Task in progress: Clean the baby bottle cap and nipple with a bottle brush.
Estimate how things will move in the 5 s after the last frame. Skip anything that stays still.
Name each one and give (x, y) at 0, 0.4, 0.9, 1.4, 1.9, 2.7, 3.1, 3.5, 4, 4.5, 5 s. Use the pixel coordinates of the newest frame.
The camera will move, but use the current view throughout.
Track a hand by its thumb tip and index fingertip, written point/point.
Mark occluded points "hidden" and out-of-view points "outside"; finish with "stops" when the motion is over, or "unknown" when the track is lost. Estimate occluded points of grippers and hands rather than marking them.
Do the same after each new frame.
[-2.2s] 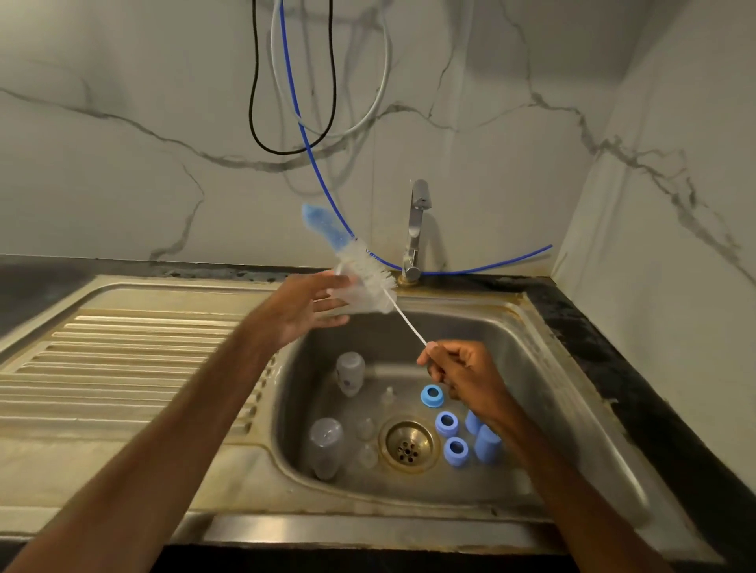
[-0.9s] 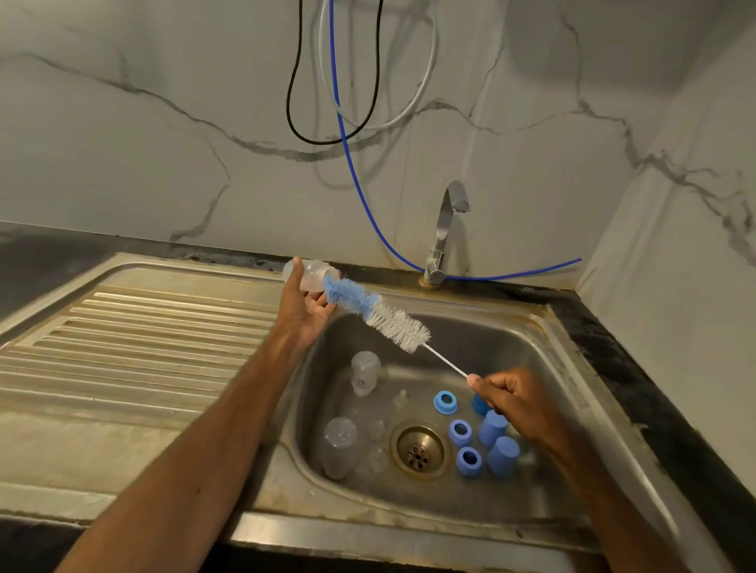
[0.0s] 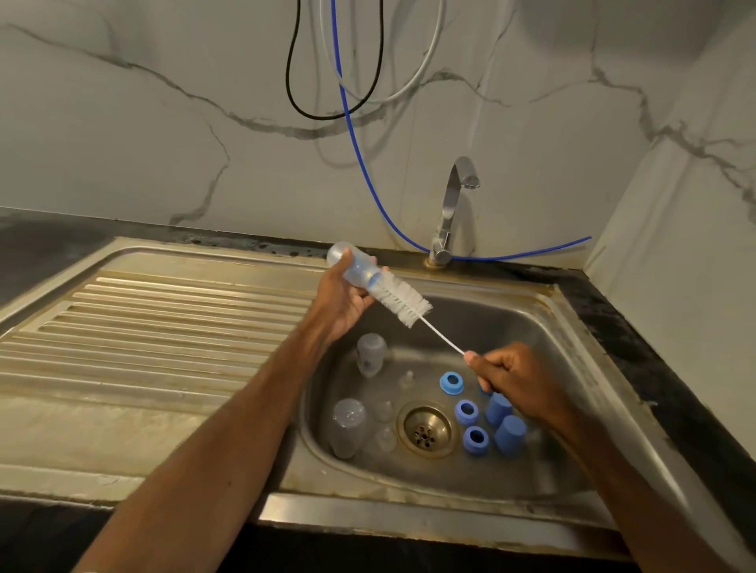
bottle brush with blue sponge tip: (416, 312) (411, 317) (419, 315) (424, 315) (414, 315) (404, 313) (407, 315) (413, 318) (406, 317) (406, 316) (398, 313)
small clear baby bottle: (353, 265) (349, 262) (354, 265) (342, 270) (351, 267) (337, 266) (340, 265) (347, 268) (336, 268) (337, 268) (323, 266)
left hand: (350, 253)/(365, 263) (340, 249)/(364, 257) (349, 252)/(373, 260) (343, 259)/(354, 265) (353, 255)/(363, 267) (344, 257)/(355, 266) (338, 252)/(357, 265) (350, 257)/(360, 267) (333, 255)/(354, 265) (332, 255)/(351, 267) (306, 257)/(337, 257)
right hand: (467, 353)/(489, 391) (463, 361)/(489, 407) (471, 362)/(503, 390) (483, 355)/(502, 380) (459, 353)/(464, 386) (470, 357)/(475, 392) (477, 356)/(475, 392) (467, 356)/(468, 376) (468, 367)/(460, 384) (484, 366)/(468, 351) (476, 365)/(458, 353)

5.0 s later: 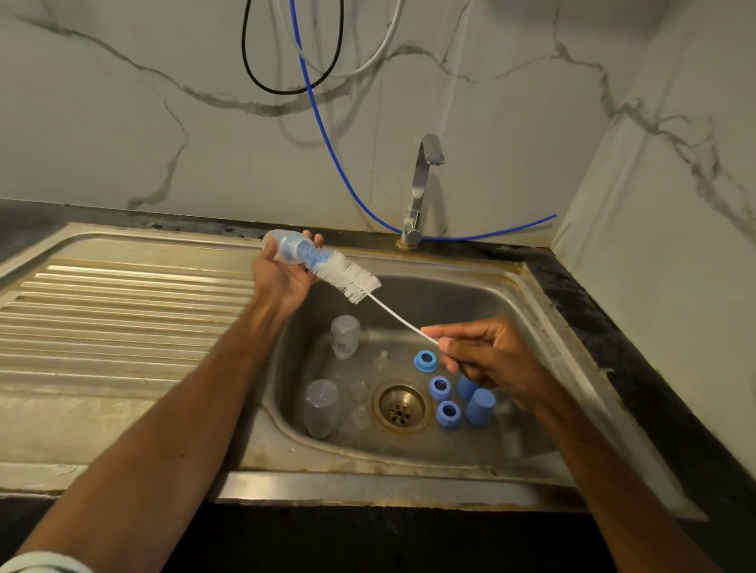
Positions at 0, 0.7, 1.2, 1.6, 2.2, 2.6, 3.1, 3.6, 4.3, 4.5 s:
bottle brush with blue sponge tip: (366, 292) (370, 283) (380, 302) (384, 293) (389, 295) (390, 290) (411, 277) (394, 265) (387, 265) (387, 265)
small clear baby bottle: (292, 248) (305, 248) (301, 254) (319, 253) (320, 254) (325, 250) (262, 239) (360, 265) stops
left hand: (273, 239)/(306, 239) (302, 236)/(294, 249) (305, 242)/(287, 249) (325, 244)/(304, 248) (321, 241)/(323, 246) (328, 239)/(332, 246) (268, 227)/(245, 233) (348, 246)/(368, 250) (342, 242)/(364, 246) (340, 249)/(362, 246)
right hand: (443, 340)/(426, 329) (431, 331)/(410, 316) (459, 332)/(441, 317) (452, 335)/(436, 333) (458, 337)/(446, 354) (452, 336)/(445, 340) (475, 328)/(465, 329) (431, 332)/(415, 340) (418, 329)/(411, 354) (417, 330)/(414, 355)

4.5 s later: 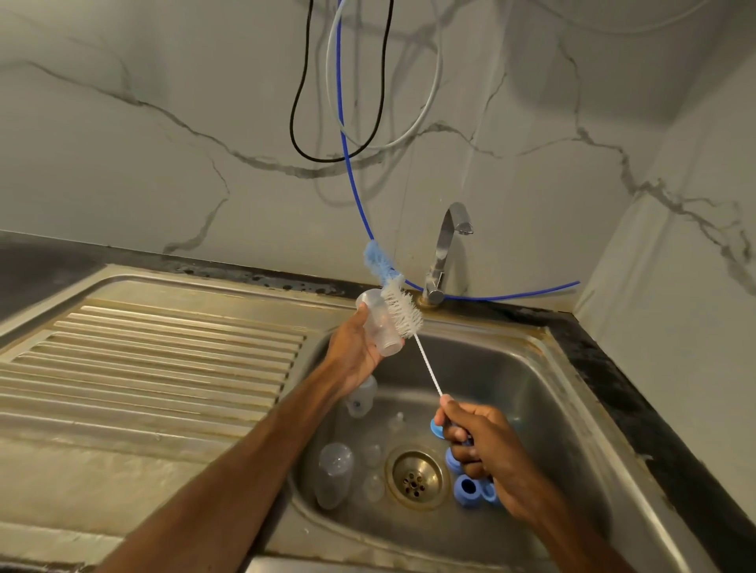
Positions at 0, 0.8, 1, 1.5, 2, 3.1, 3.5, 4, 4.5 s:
bottle brush with blue sponge tip: (412, 328) (394, 323) (388, 347) (399, 315) (396, 325) (419, 315) (420, 314) (410, 344) (420, 349)
small clear baby bottle: (380, 321) (379, 321) (356, 314) (384, 322) (377, 321) (396, 327) (394, 329) (383, 331) (387, 328)
left hand: (364, 307)/(385, 304) (369, 302)/(381, 305) (350, 301)/(372, 301) (377, 306)/(390, 304) (367, 306)/(386, 302) (394, 311)/(405, 316) (381, 318)/(404, 317) (385, 307)/(404, 315) (376, 317)/(394, 314)
right hand: (441, 399)/(437, 426) (426, 397)/(419, 428) (424, 418)/(419, 450) (427, 380)/(417, 412) (430, 394)/(422, 427) (441, 380)/(433, 414) (442, 380)/(433, 415) (434, 418)/(427, 460) (444, 421)/(437, 461)

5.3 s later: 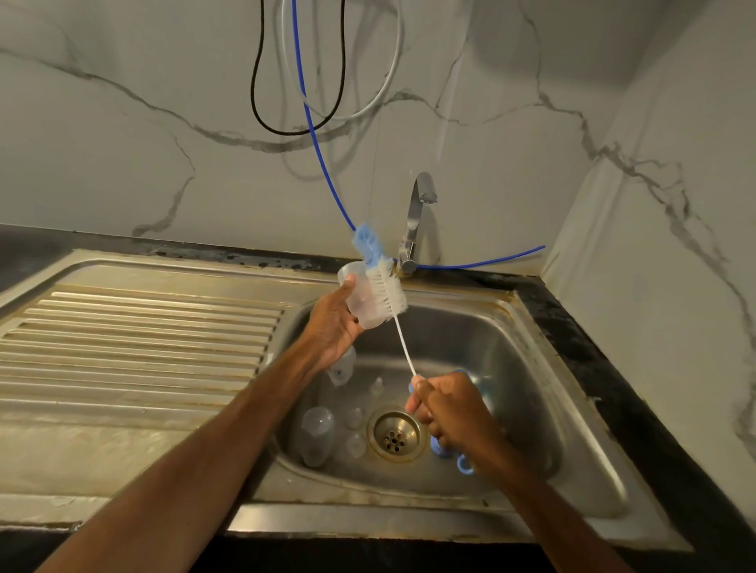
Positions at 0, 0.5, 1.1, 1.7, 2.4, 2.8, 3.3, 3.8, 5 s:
bottle brush with blue sponge tip: (393, 311) (402, 299) (397, 293) (360, 309) (369, 284) (368, 295) (390, 286) stops
small clear baby bottle: (361, 294) (371, 299) (352, 288) (324, 297) (341, 289) (334, 288) (353, 290) (347, 286) (355, 285)
left hand: (356, 279)/(367, 280) (370, 286)/(373, 277) (348, 276)/(354, 283) (332, 278)/(338, 290) (326, 277)/(346, 291) (329, 271)/(342, 286) (357, 272)/(356, 284) (359, 276)/(351, 284) (367, 297)/(361, 283)
right hand: (416, 376)/(411, 412) (426, 360)/(420, 395) (421, 350)/(414, 384) (388, 370)/(397, 403) (387, 344)/(383, 378) (386, 358)/(385, 392) (397, 352)/(384, 383) (396, 353)/(386, 384) (402, 343)/(393, 374)

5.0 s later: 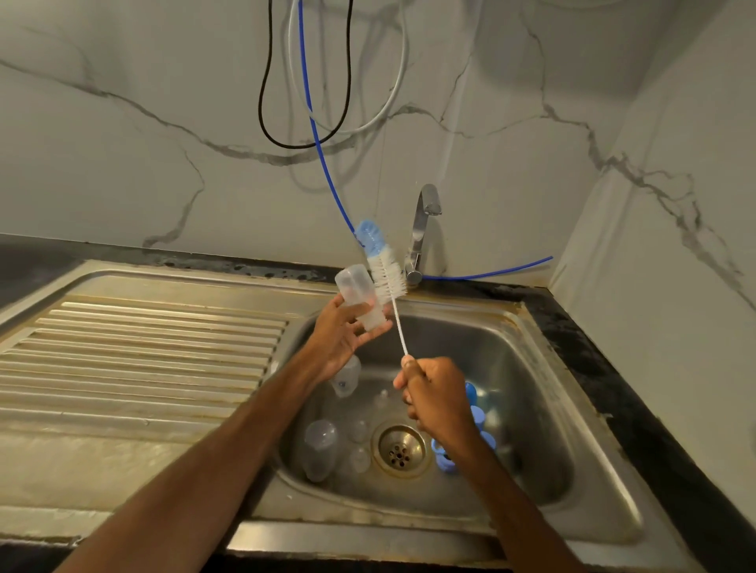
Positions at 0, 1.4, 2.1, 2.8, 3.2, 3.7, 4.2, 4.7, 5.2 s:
bottle brush with blue sponge tip: (393, 297) (397, 301) (393, 319) (387, 320) (388, 316) (398, 312) (399, 311) (397, 301) (381, 321)
small clear baby bottle: (360, 297) (374, 313) (371, 309) (358, 316) (363, 317) (370, 311) (360, 311) (376, 320) (350, 300)
left hand: (372, 309)/(366, 294) (386, 330)/(372, 292) (390, 320)/(371, 287) (373, 329)/(356, 291) (378, 333)/(362, 292) (387, 325)/(371, 290) (379, 314)/(361, 293) (384, 307)/(376, 303) (350, 289)/(357, 293)
right hand: (407, 356)/(397, 388) (415, 360)/(419, 394) (419, 372)/(426, 402) (417, 375)/(424, 407) (415, 375)/(428, 409) (417, 369)/(424, 402) (424, 366)/(429, 397) (419, 364)/(424, 393) (406, 383)/(412, 409)

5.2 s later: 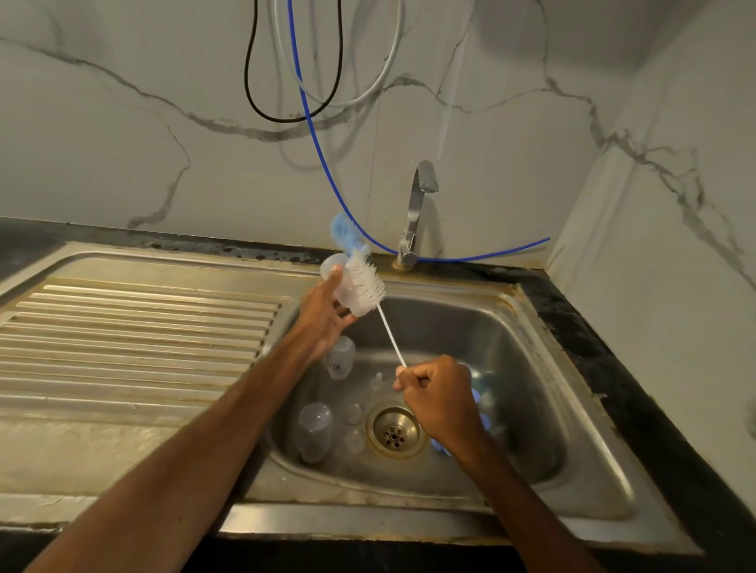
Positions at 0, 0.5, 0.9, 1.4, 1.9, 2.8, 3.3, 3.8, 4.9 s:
bottle brush with blue sponge tip: (376, 302) (392, 283) (396, 274) (395, 278) (395, 277) (393, 277) (396, 278) (398, 278) (378, 288)
small clear baby bottle: (344, 282) (368, 291) (371, 294) (340, 348) (343, 356) (343, 351) (343, 351) hidden hidden
clear bottle nipple: (352, 413) (352, 413) (352, 413) (352, 413) (352, 413) (358, 417) (380, 394) (405, 369) (373, 290)
left hand: (344, 270)/(351, 274) (358, 276)/(370, 278) (369, 284)/(363, 278) (343, 354)/(337, 331) (345, 396)/(328, 353) (363, 413)/(373, 387) (370, 392)/(372, 389) (398, 370)/(393, 366) (362, 284)/(374, 281)
right hand: (401, 365)/(407, 391) (402, 348)/(400, 377) (407, 328)/(400, 353) (412, 328)/(411, 355) (411, 327)/(412, 355) (410, 326)/(410, 353) (412, 325)/(413, 352) (418, 330)/(417, 356) (406, 345)/(408, 381)

